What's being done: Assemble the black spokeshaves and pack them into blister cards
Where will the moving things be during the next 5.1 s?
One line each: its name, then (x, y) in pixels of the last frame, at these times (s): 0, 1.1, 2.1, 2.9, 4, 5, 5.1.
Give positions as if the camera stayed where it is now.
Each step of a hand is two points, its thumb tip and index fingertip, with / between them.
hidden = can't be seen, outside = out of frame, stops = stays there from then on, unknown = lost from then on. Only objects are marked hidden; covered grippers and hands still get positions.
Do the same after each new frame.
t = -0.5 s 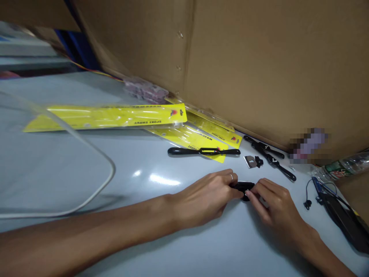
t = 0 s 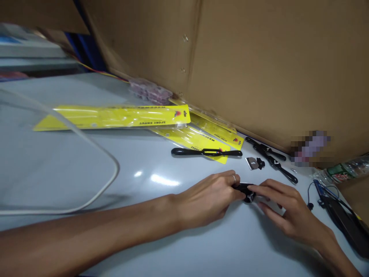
left hand: (223, 197)/(239, 203) (224, 198)/(241, 203) (223, 195)/(246, 201) (224, 197)/(245, 204) (233, 192)/(250, 201) stops
right hand: (258, 201)/(247, 190) (263, 199)/(252, 193) (256, 195)/(250, 196) (249, 201)/(256, 204) (253, 203)/(258, 212) (250, 195)/(260, 213) (248, 198)/(259, 211)

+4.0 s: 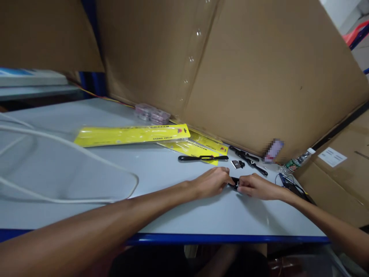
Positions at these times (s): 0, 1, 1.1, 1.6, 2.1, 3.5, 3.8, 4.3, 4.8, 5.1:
small silver thumbscrew: (238, 185) hidden hidden hidden (237, 180) (236, 178) (234, 179) stops
left hand: (224, 183)/(236, 187) (223, 183)/(236, 188) (223, 183)/(237, 188) (221, 183)/(234, 189) (224, 182)/(236, 187) (219, 180)/(229, 178) (228, 185)/(230, 181) (226, 182)/(230, 183) stops
right hand: (238, 188)/(241, 193) (235, 183)/(243, 193) (234, 186)/(242, 192) (243, 187)/(237, 186) (240, 181)/(238, 180) (242, 180)/(235, 182) (238, 178)/(233, 182) (233, 179)/(231, 181) (234, 181)/(231, 181) (239, 177)/(232, 181)

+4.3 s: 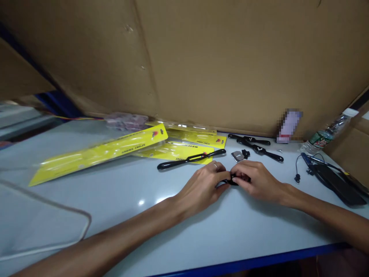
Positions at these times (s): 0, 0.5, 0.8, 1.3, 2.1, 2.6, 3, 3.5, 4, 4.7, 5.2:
black spokeshave with blade and cap: (232, 179) (233, 180) (235, 179) (232, 179) (234, 176) (231, 177) (233, 176) (234, 172) (233, 172) (233, 173) (234, 176)
small silver thumbscrew: (235, 177) (234, 178) (232, 179) (231, 181) (232, 173) (230, 175) (233, 172) (239, 161) hidden hidden hidden
left hand: (226, 183)/(231, 183) (226, 184)/(230, 184) (227, 184)/(232, 185) (227, 184)/(232, 183) (224, 177)/(227, 179) (228, 181)/(229, 180) (228, 182)/(230, 180) (227, 177)/(230, 174) (226, 178)/(229, 174) (228, 179)/(228, 176) (228, 181)/(228, 180)
right hand: (234, 177)/(232, 181) (235, 180)/(231, 181) (242, 173)/(231, 182) (235, 179)/(231, 180) (235, 170)/(229, 173) (234, 175)/(226, 177) (236, 171)/(227, 173) (239, 164)/(234, 164) (243, 176)/(241, 168) (244, 172)/(243, 174) (247, 168)/(246, 174)

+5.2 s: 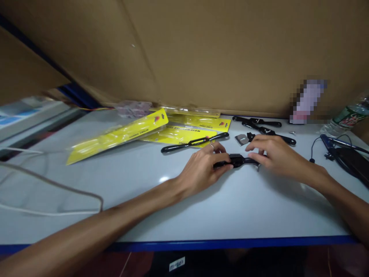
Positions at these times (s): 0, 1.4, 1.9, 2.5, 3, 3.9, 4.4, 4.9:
small silver thumbscrew: hidden (245, 167) (241, 165) (238, 160) (236, 164) (237, 157) (235, 158) (236, 161)
left hand: (230, 165)/(230, 164) (214, 166)/(231, 165) (219, 166)/(229, 169) (222, 165)/(233, 168) (224, 169)/(227, 151) (225, 169)/(231, 156) (225, 167)/(230, 156) (228, 160)/(228, 155)
right hand: (250, 152)/(249, 157) (246, 166)/(243, 171) (242, 164)/(247, 169) (242, 159)/(240, 163) (242, 164)/(238, 171) (243, 157)/(236, 159) (242, 158)/(233, 161) (242, 161)/(234, 165)

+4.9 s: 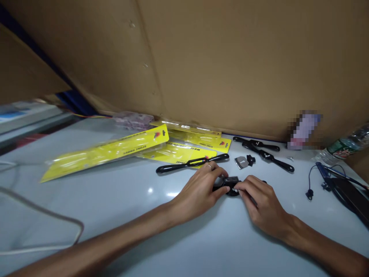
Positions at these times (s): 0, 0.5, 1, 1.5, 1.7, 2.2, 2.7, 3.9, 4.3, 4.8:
black spokeshave with blade and cap: (231, 185) (231, 188) (231, 191) (231, 191) (232, 191) (237, 202) stops
small silver thumbscrew: (236, 189) (236, 193) (235, 193) (236, 195) (235, 196) (236, 207) (236, 202) (231, 208) (237, 200) (234, 200)
left hand: (227, 185)/(227, 179) (227, 197)/(231, 181) (227, 204)/(233, 188) (220, 197)/(234, 190) (226, 205)/(229, 190) (229, 213)/(229, 204) (229, 211)/(229, 204) (232, 211)/(229, 204) (230, 212)/(232, 198) (231, 210)/(229, 202)
right hand: (242, 190)/(234, 193) (243, 193)/(234, 196) (243, 194)/(231, 195) (241, 195)/(233, 195) (241, 196)/(235, 199) (243, 208)/(237, 212) (243, 199)/(239, 207) (238, 206)/(230, 207) (242, 199)/(236, 202) (238, 199)/(232, 205)

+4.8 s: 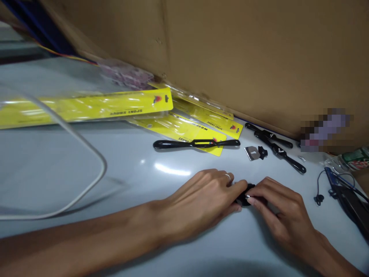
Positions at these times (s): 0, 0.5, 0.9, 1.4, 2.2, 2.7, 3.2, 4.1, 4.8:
left hand: (238, 204)/(237, 195) (238, 202)/(238, 191) (237, 202)/(240, 190) (239, 201)/(239, 189) (237, 200)/(238, 190) (238, 200)/(240, 188) (239, 201)/(241, 186) (240, 199)/(243, 185) (236, 199)/(242, 180)
right hand: (252, 197)/(245, 201) (251, 195)/(245, 202) (250, 196)/(243, 201) (252, 195)/(244, 197) (251, 193)/(243, 197) (250, 196)/(241, 199) (254, 196)/(248, 203) (255, 202)/(242, 195) (254, 205)/(241, 201)

